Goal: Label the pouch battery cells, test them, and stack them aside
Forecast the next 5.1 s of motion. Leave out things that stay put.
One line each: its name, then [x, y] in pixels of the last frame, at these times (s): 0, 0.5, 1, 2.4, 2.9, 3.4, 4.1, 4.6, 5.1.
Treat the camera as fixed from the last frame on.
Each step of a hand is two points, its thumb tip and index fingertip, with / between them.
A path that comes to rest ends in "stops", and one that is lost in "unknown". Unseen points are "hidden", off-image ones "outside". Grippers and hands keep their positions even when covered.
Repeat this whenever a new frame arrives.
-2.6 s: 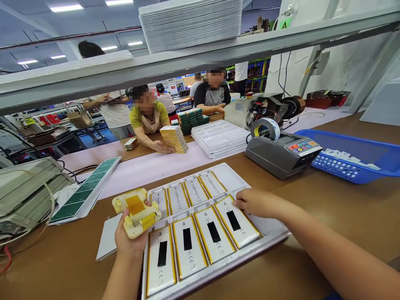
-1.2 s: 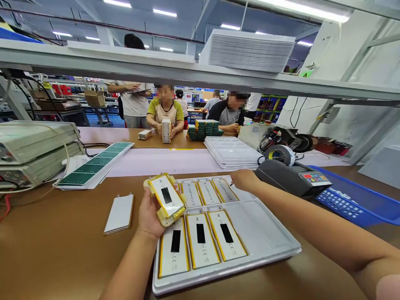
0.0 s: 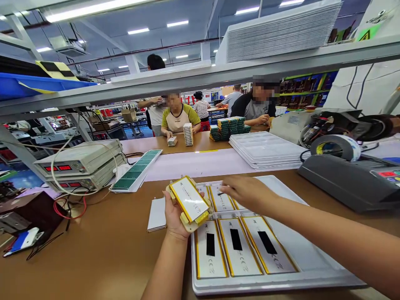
yellow plastic battery jig: [191, 210] [172, 206] [159, 200] hidden [184, 196] [200, 193] [213, 189] [211, 194] [210, 199]
pouch battery with black tape: [268, 244] [268, 244] [268, 244] [268, 244] [268, 244] [268, 244] [268, 244] [282, 231] [219, 181]
white yellow-edged pouch battery: [189, 198] [170, 197] [164, 209] hidden hidden hidden hidden hidden hidden
thin black pry stick: [222, 193] [277, 217] [281, 221] [298, 195] [298, 195] hidden hidden hidden hidden
left hand: [166, 191]/[189, 182] [171, 194]/[171, 184] [168, 205]/[152, 192] unknown
right hand: [222, 189]/[225, 193] [275, 210]/[273, 215] [281, 210]/[281, 220] [305, 199]/[292, 188] [304, 198]/[291, 190] unknown

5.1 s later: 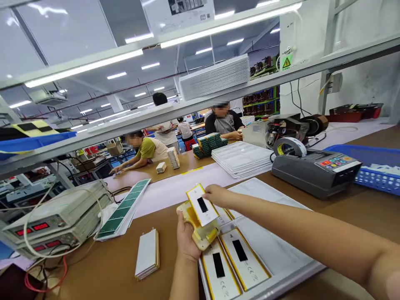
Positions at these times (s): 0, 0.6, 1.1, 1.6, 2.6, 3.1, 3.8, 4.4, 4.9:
yellow plastic battery jig: [198, 227] [195, 228] [197, 228] [197, 229] [196, 233] [200, 233] [196, 228] [195, 232] [187, 229]
pouch battery with black tape: [202, 205] [192, 217] [193, 217] [193, 219] hidden hidden hidden hidden hidden
pouch battery with black tape: [245, 257] [245, 257] [245, 257] [245, 257] [245, 257] [245, 257] [245, 257] [238, 249] [248, 220]
white yellow-edged pouch battery: [233, 212] [233, 212] [229, 202] [232, 206] [191, 222] [195, 218] [194, 217] [193, 219] [187, 218]
thin black pry stick: hidden hidden [239, 197] hidden hidden [252, 235] [252, 237] hidden hidden
left hand: [183, 211]/[196, 203] [176, 214]/[191, 206] [179, 212]/[194, 206] [179, 211]/[193, 208] [172, 217]/[193, 206] [176, 215]/[193, 206] [187, 211]/[191, 205] [186, 213]/[190, 209] [175, 214]/[181, 209]
right hand: [204, 199]/[209, 203] [242, 193]/[240, 191] [230, 193]/[238, 201] [229, 195]/[236, 200] [200, 206]/[206, 208] [259, 228]/[259, 236] [261, 233]/[258, 241] [241, 242]/[249, 246] [247, 217]/[247, 219]

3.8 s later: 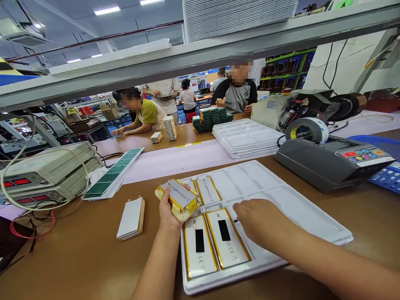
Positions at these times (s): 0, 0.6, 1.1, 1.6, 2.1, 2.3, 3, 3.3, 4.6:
yellow plastic battery jig: [179, 204] [178, 207] [168, 204] [148, 208] [132, 211] [133, 211] [173, 202] [176, 216] [170, 218]
pouch battery with black tape: [227, 237] [219, 231] [236, 204] [241, 195] [241, 194] [242, 194] [216, 197] [174, 198] [167, 218]
white yellow-edged pouch battery: [178, 193] [174, 195] [165, 195] hidden hidden hidden hidden hidden hidden
white yellow-edged pouch battery: [208, 189] [208, 189] [208, 189] [208, 189] [208, 189] [208, 189] [208, 189] [208, 189] [169, 190]
thin black pry stick: [236, 220] hidden hidden [255, 196] [254, 195] [254, 195] hidden hidden hidden
left hand: [171, 187]/[177, 180] [170, 188]/[176, 184] [157, 189]/[164, 183] unknown
right hand: [247, 218]/[242, 224] [224, 223]/[231, 226] [235, 200]/[235, 201] [236, 191]/[242, 195] [236, 189]/[243, 194] [236, 189]/[244, 194] [215, 189]/[222, 194] [177, 191]/[181, 193] [168, 187]/[172, 191]

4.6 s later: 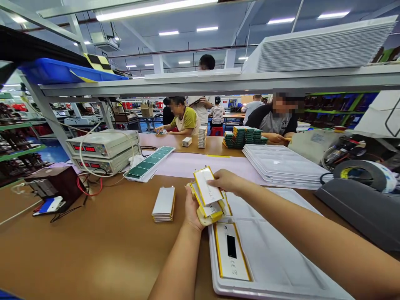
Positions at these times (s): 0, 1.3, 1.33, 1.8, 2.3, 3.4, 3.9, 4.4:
yellow plastic battery jig: [208, 210] [191, 195] [190, 194] [172, 179] hidden [216, 189] [211, 186] [210, 187]
pouch battery with black tape: [209, 208] hidden hidden hidden hidden [164, 195] stops
white yellow-edged pouch battery: [208, 186] [192, 193] [191, 192] [171, 172] hidden hidden hidden hidden
thin black pry stick: hidden hidden hidden [234, 200] [240, 202] [237, 202] [252, 229] [245, 240]
left hand: [189, 185]/[209, 182] [193, 191]/[193, 182] unknown

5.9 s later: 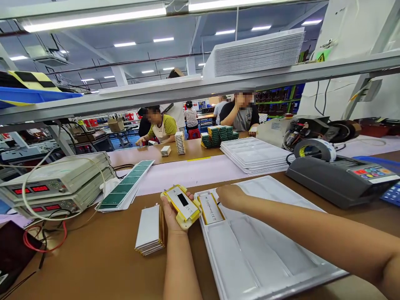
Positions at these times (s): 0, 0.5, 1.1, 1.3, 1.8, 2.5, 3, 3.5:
yellow plastic battery jig: [184, 212] [183, 213] [184, 217] [186, 215] [190, 214] [147, 218] [150, 219] hidden
pouch battery with black tape: [182, 201] [182, 202] hidden hidden hidden hidden hidden [145, 226]
white yellow-edged pouch battery: [211, 208] [199, 207] [183, 205] [185, 204] [189, 205] [160, 222] hidden hidden
thin black pry stick: [219, 203] [221, 202] [224, 201] [224, 201] [247, 212] [251, 211] [251, 209] [249, 208]
left hand: [164, 197]/[181, 189] [164, 199]/[180, 192] [162, 202]/[179, 189] [165, 201]/[184, 189] [185, 204]/[187, 193] [162, 213]/[148, 199] [160, 219]/[148, 206] unknown

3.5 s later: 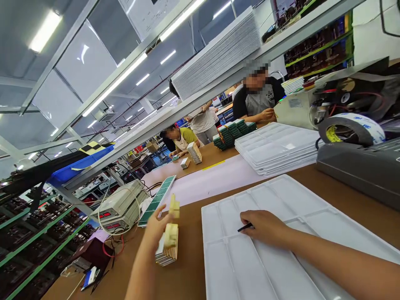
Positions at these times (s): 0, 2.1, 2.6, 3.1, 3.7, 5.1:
yellow plastic battery jig: hidden [188, 226] [187, 227] [187, 227] [192, 221] [203, 219]
white plastic compartment tray: [281, 242] [188, 62] [191, 64] [199, 66] [199, 45] [199, 45]
thin black pry stick: [245, 227] outside [186, 68] [194, 69] [342, 233] outside
right hand: [246, 230]/[251, 229] [181, 12]/outside [184, 71]/[188, 72] [189, 72]/[193, 71] [328, 227]/[344, 238] outside

